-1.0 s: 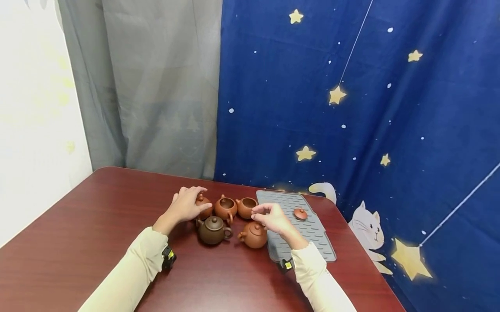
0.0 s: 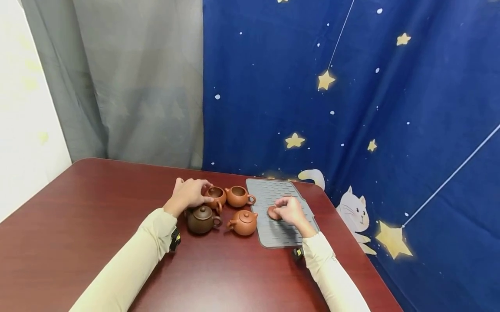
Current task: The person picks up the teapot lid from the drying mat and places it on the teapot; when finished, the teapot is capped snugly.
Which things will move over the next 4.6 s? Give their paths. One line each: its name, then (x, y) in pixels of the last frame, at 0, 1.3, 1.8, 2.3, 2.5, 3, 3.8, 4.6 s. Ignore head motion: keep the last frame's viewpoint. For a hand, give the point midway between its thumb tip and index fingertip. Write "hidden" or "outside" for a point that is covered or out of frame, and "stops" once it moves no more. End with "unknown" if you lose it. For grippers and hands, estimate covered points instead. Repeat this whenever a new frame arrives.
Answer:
reddish clay teapot lid: (274, 212) (269, 208) (254, 199) (239, 190) (235, 190) (229, 188) (221, 186) (218, 188)
right hand: (271, 209) (266, 206) (251, 197) (236, 187) (231, 187) unknown

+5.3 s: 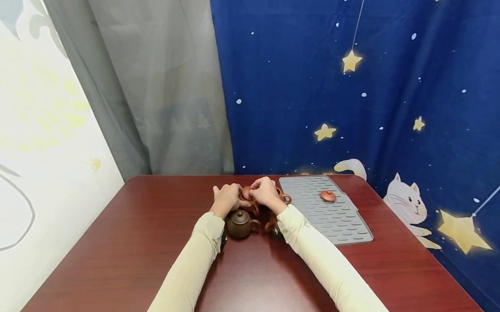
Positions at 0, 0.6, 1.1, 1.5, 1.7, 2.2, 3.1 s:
right hand: (245, 191) (244, 192) (243, 192) (245, 193) (246, 195) (262, 194) (299, 191)

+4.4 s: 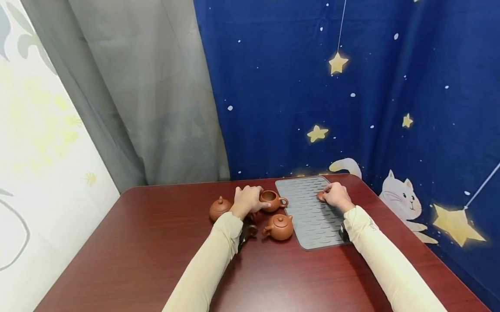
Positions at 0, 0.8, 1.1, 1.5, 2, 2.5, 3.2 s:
reddish clay teapot lid: hidden (320, 200) (314, 200) (302, 197) (285, 193) (274, 191) (268, 194)

